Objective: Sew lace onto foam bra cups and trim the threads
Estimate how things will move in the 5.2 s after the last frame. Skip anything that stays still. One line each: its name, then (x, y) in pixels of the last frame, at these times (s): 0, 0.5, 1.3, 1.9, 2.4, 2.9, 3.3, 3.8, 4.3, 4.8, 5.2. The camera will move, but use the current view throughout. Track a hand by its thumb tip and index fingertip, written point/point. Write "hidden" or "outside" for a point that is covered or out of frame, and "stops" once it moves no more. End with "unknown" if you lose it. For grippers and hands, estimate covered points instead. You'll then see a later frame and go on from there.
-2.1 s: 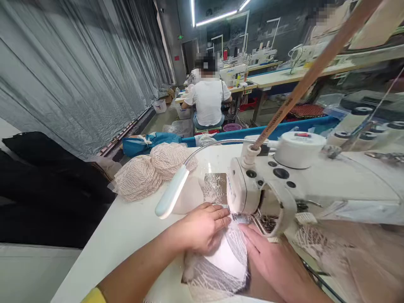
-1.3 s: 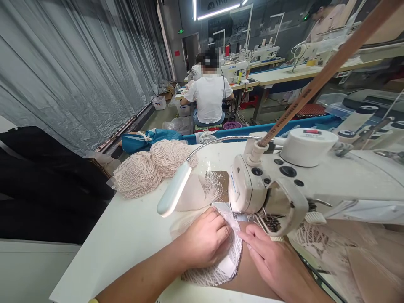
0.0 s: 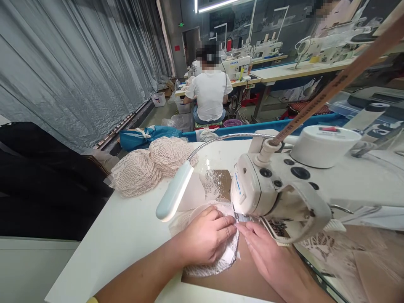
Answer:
lace-covered foam bra cup: (213, 242) (215, 239) (213, 226) (212, 219) (213, 215) (213, 215) (212, 209) stops
left hand: (228, 242)/(241, 228) (227, 239)/(238, 225) (227, 228)/(231, 219) (233, 248)/(239, 229) (233, 243)/(238, 225) (236, 252)/(238, 228) (230, 244)/(225, 239) (226, 238)/(222, 239) (226, 245)/(232, 242) (222, 247)/(237, 247) (226, 248)/(238, 244)
right hand: (252, 237)/(236, 224) (255, 233)/(238, 220) (253, 234)/(237, 222) (253, 240)/(237, 228) (252, 236)/(238, 223) (256, 244)/(239, 230) (258, 245)/(241, 238) (254, 250)/(235, 240) (259, 256)/(234, 248) stops

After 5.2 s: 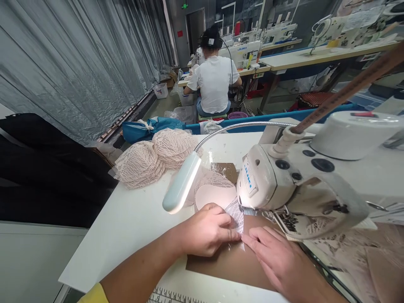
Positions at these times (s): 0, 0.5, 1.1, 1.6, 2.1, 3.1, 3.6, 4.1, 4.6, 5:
lace-covered foam bra cup: (217, 202) (217, 200) (214, 196) (211, 194) (210, 222) (214, 219) (213, 213) (209, 208) (212, 197) (206, 195)
left hand: (231, 240)/(243, 236) (231, 228)/(243, 217) (230, 221)/(241, 214) (229, 219)/(232, 208) (237, 234)/(241, 227) (237, 233)/(244, 220) (233, 232)/(242, 217) (230, 228)/(240, 219) (225, 212)/(236, 202) (225, 211)/(229, 201)
right hand: (262, 246)/(239, 237) (263, 245)/(241, 237) (264, 229)/(243, 216) (261, 230)/(243, 216) (265, 231)/(247, 219) (267, 235)/(244, 224) (265, 236)/(244, 226) (265, 240)/(245, 230) (249, 230)/(238, 217) (271, 241)/(259, 228)

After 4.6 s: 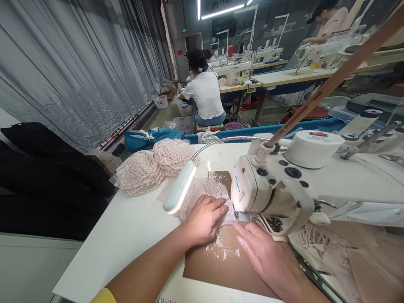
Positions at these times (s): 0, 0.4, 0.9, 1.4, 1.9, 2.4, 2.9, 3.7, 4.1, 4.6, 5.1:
lace-covered foam bra cup: (208, 204) (203, 202) (224, 274) (217, 267) (212, 278) (216, 286) (217, 286) (218, 290) (219, 291) (220, 291) (225, 290)
metal thread snips: hidden hidden hidden (292, 262) (247, 240) (242, 248) (240, 246) (239, 250) (239, 251) (240, 251) (245, 247)
left hand: (220, 218)/(231, 209) (221, 217)/(224, 208) (225, 278)/(232, 245) (220, 234)/(219, 223) (222, 244)/(221, 239) (228, 252)/(228, 246) (223, 254)/(222, 248) (229, 258)/(228, 254) (229, 257)/(227, 254) (230, 257)/(225, 255) (216, 264)/(224, 245)
right hand: (244, 236)/(234, 223) (263, 246)/(253, 234) unknown

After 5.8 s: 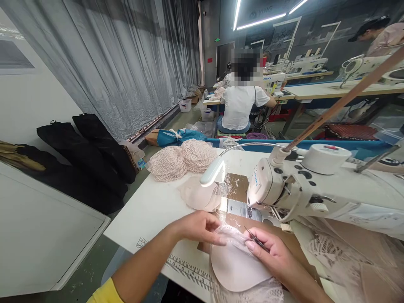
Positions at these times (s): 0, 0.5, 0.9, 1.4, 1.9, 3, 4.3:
lace-covered foam bra cup: (240, 264) (241, 271) (243, 272) (238, 261) (264, 271) stops
lace-covered foam bra cup: (201, 194) (201, 194) (201, 194) (210, 212) (216, 246) (222, 250) (217, 248)
metal thread snips: (256, 239) (256, 241) (255, 238) (240, 268) (247, 225) (245, 227) (245, 228)
left hand: (227, 245)/(224, 238) (244, 244)/(243, 249) (247, 246)/(241, 250) (219, 207)/(219, 198) (228, 220)/(228, 218) (240, 233)/(240, 233) (235, 229)/(234, 231)
right hand: (245, 238)/(245, 248) (253, 240)/(245, 237) (251, 235)/(246, 240) (258, 273)/(248, 274) (235, 223)/(230, 222) (242, 224)/(237, 226) (240, 226)/(234, 222)

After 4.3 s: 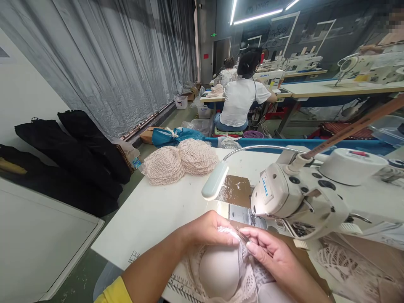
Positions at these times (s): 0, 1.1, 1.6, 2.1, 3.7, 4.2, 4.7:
lace-covered foam bra cup: (273, 288) (273, 288) (219, 195) (188, 141) (196, 149) stops
lace-covered foam bra cup: (221, 268) (217, 270) (202, 270) (149, 142) (162, 162) stops
metal thread snips: (251, 241) (279, 254) hidden hidden hidden (235, 298) (225, 288)
left hand: (241, 245)/(239, 244) (234, 242)/(233, 239) (193, 260)/(189, 257) (144, 150)/(148, 148) outside outside/(224, 267) unknown
right hand: (246, 239)/(238, 233) (266, 252)/(264, 239) unknown

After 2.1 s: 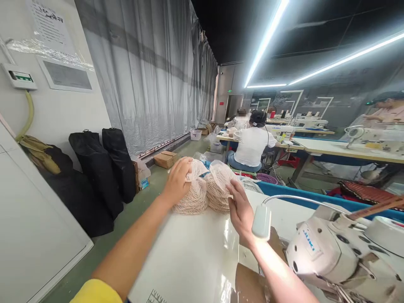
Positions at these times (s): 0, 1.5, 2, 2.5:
lace-covered foam bra cup: (191, 171) (189, 189) stops
left hand: (188, 177)/(193, 176) outside outside unknown

